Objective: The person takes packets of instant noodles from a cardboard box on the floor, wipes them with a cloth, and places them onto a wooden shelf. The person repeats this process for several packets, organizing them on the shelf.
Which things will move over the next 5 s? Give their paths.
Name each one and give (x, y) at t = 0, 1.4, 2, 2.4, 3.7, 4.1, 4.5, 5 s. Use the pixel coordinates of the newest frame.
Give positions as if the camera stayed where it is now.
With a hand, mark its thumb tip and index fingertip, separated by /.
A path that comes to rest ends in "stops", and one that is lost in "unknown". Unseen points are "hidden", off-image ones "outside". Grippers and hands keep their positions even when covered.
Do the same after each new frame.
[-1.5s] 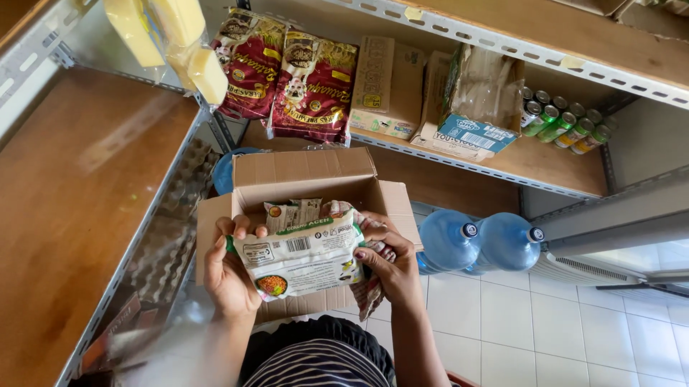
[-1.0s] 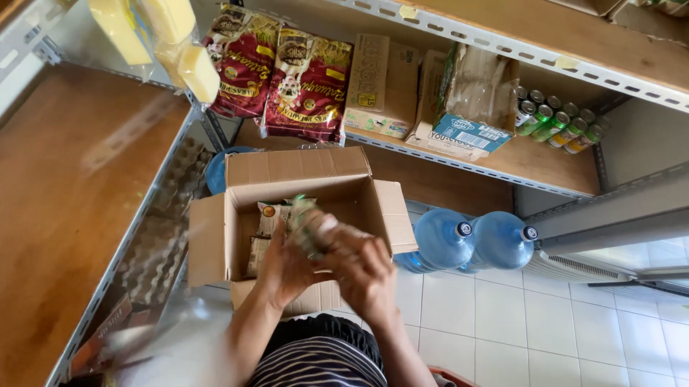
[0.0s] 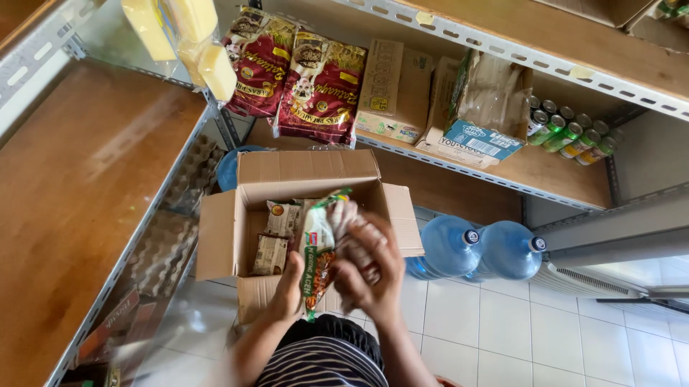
green Indomie noodle packet: (321, 249) (293, 228) (293, 232) (319, 246) (330, 271) (328, 263) (311, 246) (288, 239)
red and white checked cloth: (353, 239) (326, 275) (349, 276) (377, 275) (365, 256) (364, 241) (357, 253) (342, 259)
left hand: (296, 254)/(333, 230) (257, 227)/(292, 211) (250, 228)/(296, 202) (282, 231)/(310, 229) (324, 259)/(329, 228) (312, 254)/(319, 230) (289, 246)/(308, 228) (265, 249)/(283, 229)
right hand: (340, 257)/(351, 224) (326, 300)/(319, 278) (346, 298)/(349, 269) (375, 276)/(374, 246) (363, 278)/(358, 242) (362, 262)/(359, 230) (351, 268)/(347, 238) (337, 281)/(331, 251)

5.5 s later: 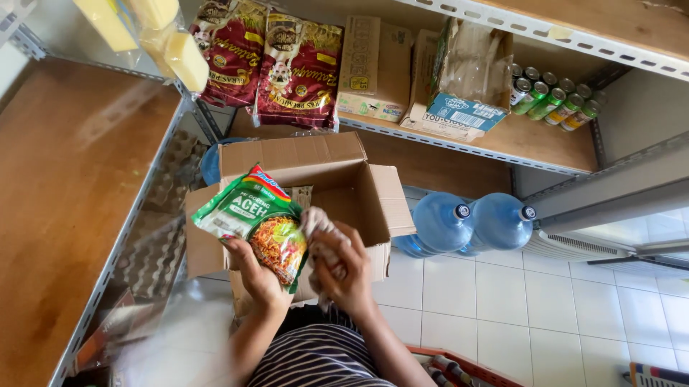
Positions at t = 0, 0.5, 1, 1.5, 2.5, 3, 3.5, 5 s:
green Indomie noodle packet: (256, 224) (256, 223) (252, 224) (303, 233) (315, 245) (267, 225) (305, 219) (297, 234)
red and white checked cloth: (322, 245) (331, 248) (326, 255) (348, 230) (361, 242) (354, 257) (348, 256) (344, 224)
left hand: (229, 243)/(242, 217) (224, 245)/(248, 215) (215, 239)/(254, 208) (276, 241)/(289, 216) (279, 245)/(295, 217) (231, 232)/(252, 208) (277, 221)/(281, 203) (265, 237)/(280, 217)
right hand: (315, 270)/(311, 240) (327, 264)/(325, 236) (324, 277)/(320, 254) (341, 251)/(339, 223) (359, 239)/(360, 212) (358, 256)/(351, 232) (337, 269)/(344, 238) (338, 249)/(338, 218)

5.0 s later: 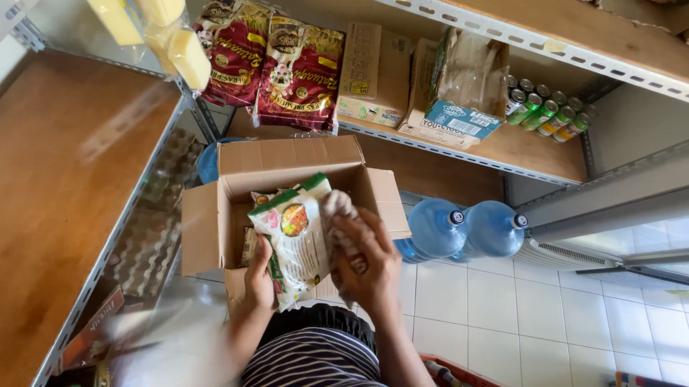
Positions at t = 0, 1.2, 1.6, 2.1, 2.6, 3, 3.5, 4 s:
green Indomie noodle packet: (294, 239) (267, 253) (240, 285) (113, 359) outside hidden hidden hidden
red and white checked cloth: (342, 228) (298, 276) (237, 262) (166, 328) (66, 319) outside hidden hidden
left hand: (262, 241)/(278, 222) (251, 236)/(280, 227) (202, 266)/(223, 236) (68, 341)/(88, 294) outside outside unknown
right hand: (336, 253)/(337, 222) (314, 294)/(294, 272) (250, 281)/(225, 257) (182, 349)/(151, 329) (48, 366)/(45, 330) outside unknown

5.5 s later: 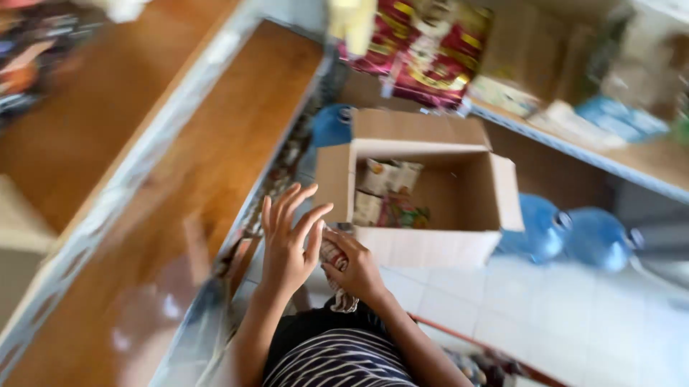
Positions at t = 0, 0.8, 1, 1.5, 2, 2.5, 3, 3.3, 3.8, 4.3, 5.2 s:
green Indomie noodle packet: (410, 216) (410, 216) (410, 215) (427, 188) (425, 175) (333, 220) (287, 292) (266, 316) (214, 337) (226, 333) (172, 362)
red and white checked cloth: (337, 269) (469, 271) (470, 271) (457, 244) (418, 194) (375, 196) (366, 239) (312, 260) (263, 294) (353, 276) (291, 272)
left hand: (319, 223)/(327, 205) (363, 243)/(359, 243) (372, 247)/(361, 246) (379, 224)/(378, 227) (360, 224)/(355, 232) (288, 247)/(293, 239) (269, 281)/(273, 265) (277, 296)/(280, 296) (237, 297)/(242, 295) (224, 295)/(235, 256) (214, 276)/(243, 246)
right hand: (324, 266)/(327, 229) (471, 266)/(478, 246) (470, 268)/(477, 248) (454, 241)/(478, 219) (413, 186)/(410, 171) (365, 205)/(369, 182) (360, 248)/(357, 220) (315, 284)/(303, 264) (271, 320)/(250, 304) (336, 237)/(328, 224) (291, 279)/(287, 256)

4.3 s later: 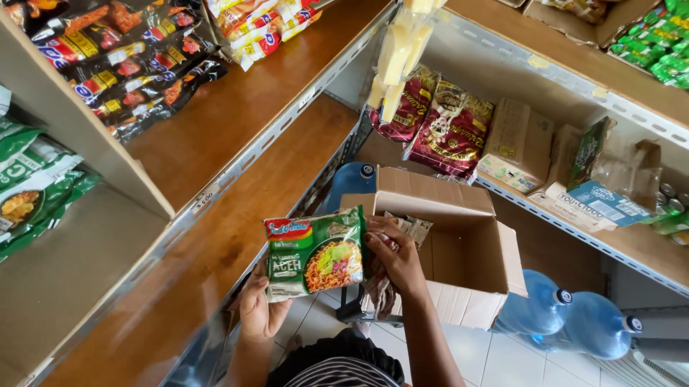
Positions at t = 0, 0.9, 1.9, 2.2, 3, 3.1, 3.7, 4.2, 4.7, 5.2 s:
green Indomie noodle packet: (314, 254) (293, 263) (308, 277) (288, 271) (301, 291) (297, 280) (271, 276) (310, 283) (294, 264) (327, 261)
red and white checked cloth: (378, 274) (329, 261) (305, 270) (284, 308) (332, 257) (327, 277) (321, 282) (323, 252) (332, 313) (370, 328)
left hand: (263, 279)/(276, 248) (259, 261)/(286, 240) (284, 271)/(300, 247) (247, 274)/(279, 257) (271, 286)/(297, 264) (264, 281)/(295, 265) (235, 277)/(269, 249) (280, 274)/(313, 258) (272, 287)/(272, 239) (295, 289)/(304, 250)
right hand: (367, 239)/(362, 228) (327, 268)/(329, 245) (311, 286)/(301, 273) (295, 332)/(277, 322) (332, 282)/(328, 257) (326, 300)/(315, 277) (322, 305)/(312, 284) (325, 273)/(321, 256) (309, 313)/(316, 270) (344, 299)/(338, 276)

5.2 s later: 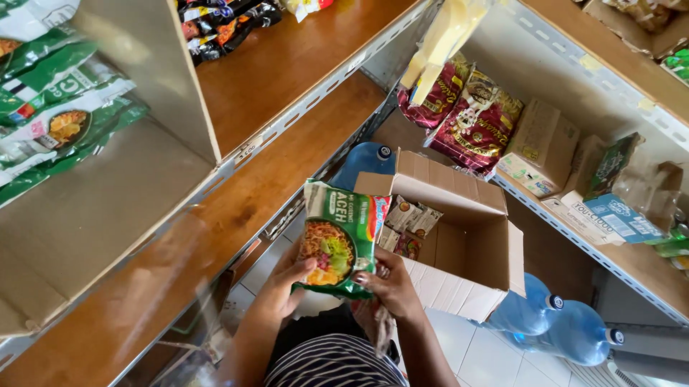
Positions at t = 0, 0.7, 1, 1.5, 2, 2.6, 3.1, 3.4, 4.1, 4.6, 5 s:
green Indomie noodle packet: (342, 240) (330, 243) (322, 231) (329, 234) (321, 221) (335, 234) (328, 240) (343, 236) (344, 243) (311, 223) (313, 215)
red and white checked cloth: (377, 312) (370, 229) (339, 246) (348, 224) (319, 266) (375, 227) (377, 215) (332, 270) (395, 222) (360, 231) (330, 247)
left hand: (311, 263)/(321, 225) (334, 287)/(318, 223) (328, 268)/(310, 215) (332, 268)/(317, 215) (286, 238)/(321, 245) (318, 256)/(317, 221) (307, 266)/(304, 227) (322, 259)/(323, 224) (326, 265)/(328, 223) (297, 253)/(290, 222) (304, 259)/(303, 236)
right hand: (356, 279)/(350, 256) (372, 243)/(367, 216) (347, 264)/(336, 241) (347, 242)/(347, 218) (321, 284)/(318, 267) (368, 245)/(372, 226) (372, 235)/(379, 207) (337, 289)/(336, 273) (381, 244)/(384, 222) (355, 260)/(358, 237) (332, 273)/(333, 247)

